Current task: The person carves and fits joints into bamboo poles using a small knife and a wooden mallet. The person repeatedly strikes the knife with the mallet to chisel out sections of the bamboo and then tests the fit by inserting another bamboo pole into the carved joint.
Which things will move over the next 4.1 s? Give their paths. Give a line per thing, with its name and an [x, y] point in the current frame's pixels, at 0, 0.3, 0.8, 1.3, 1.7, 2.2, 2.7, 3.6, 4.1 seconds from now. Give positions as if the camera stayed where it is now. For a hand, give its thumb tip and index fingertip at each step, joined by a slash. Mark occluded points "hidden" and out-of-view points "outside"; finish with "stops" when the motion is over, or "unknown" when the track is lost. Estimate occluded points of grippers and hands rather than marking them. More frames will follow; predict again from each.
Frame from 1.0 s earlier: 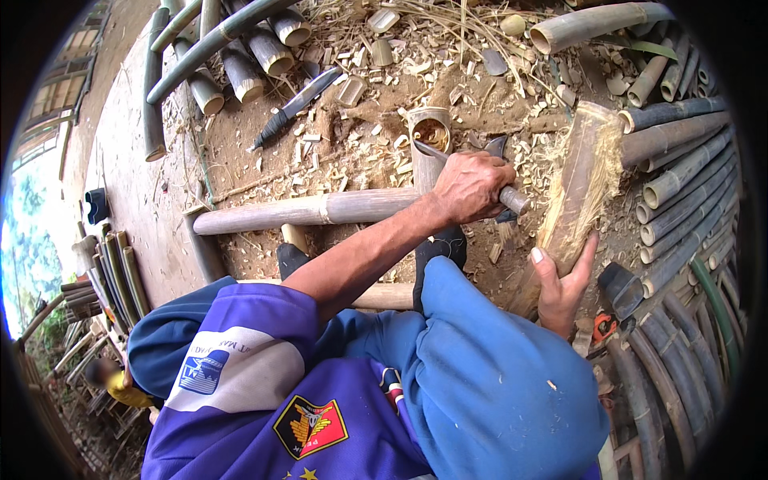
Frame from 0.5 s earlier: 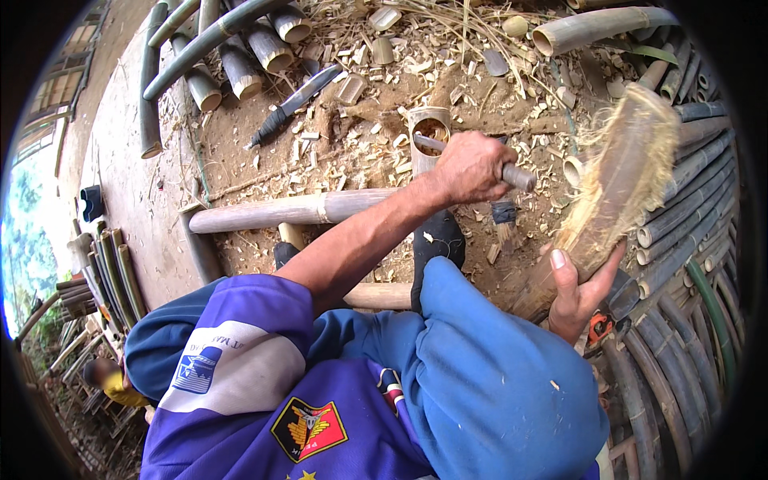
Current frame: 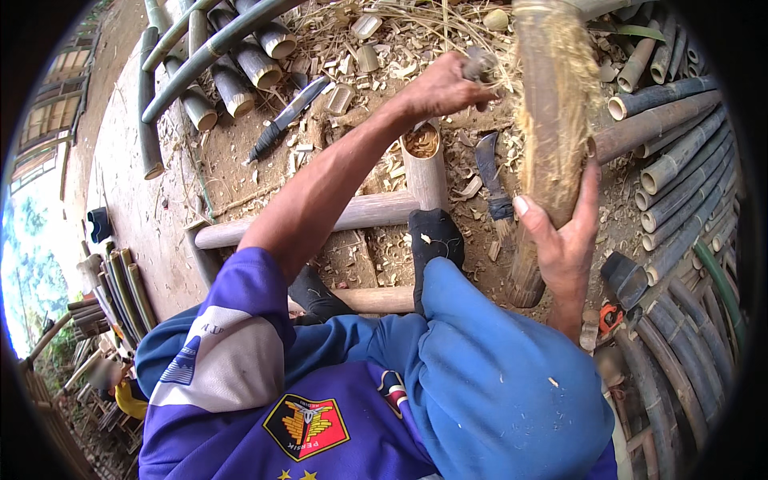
small chisel-like carving knife: [452, 91] [449, 95] [437, 117] [459, 164] [338, 75] [339, 134] stops
frayed wooden mallet: [552, 146] [589, 139] [557, 118] [555, 136] [455, 60] [448, 72] stops
long brown bamboo pole: [660, 122] [660, 122] [660, 122] [660, 122] [660, 122] [673, 122] [668, 153] [653, 157] hidden
left hand: [493, 98]/[483, 100] [499, 94]/[478, 106] [464, 126]/[465, 126] [488, 163]/[473, 166] [355, 76]/[339, 74] [500, 137]/[496, 111] [520, 183]/[505, 190] [417, 210]/[412, 149] [456, 179]/[473, 92]
right hand: [528, 203]/[585, 142] [568, 164]/[610, 125] [511, 163]/[566, 74] [498, 224]/[554, 144] [469, 114]/[481, 53] [607, 131]/[633, 151] [604, 174]/[571, 146] [714, 165]/[682, 100] unknown

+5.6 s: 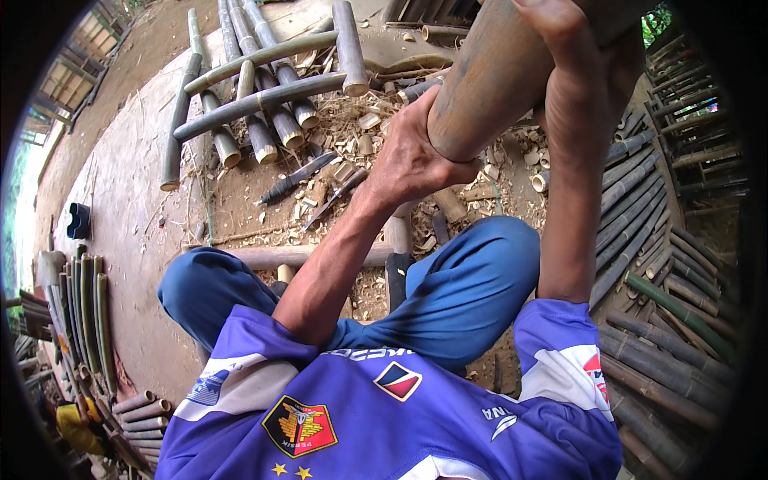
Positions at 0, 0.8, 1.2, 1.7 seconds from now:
left hand: [476, 166]/[465, 103] [465, 147]/[458, 108] [464, 144]/[459, 113] [486, 127]/[468, 80]
right hand: outside [483, 9]/outside unknown

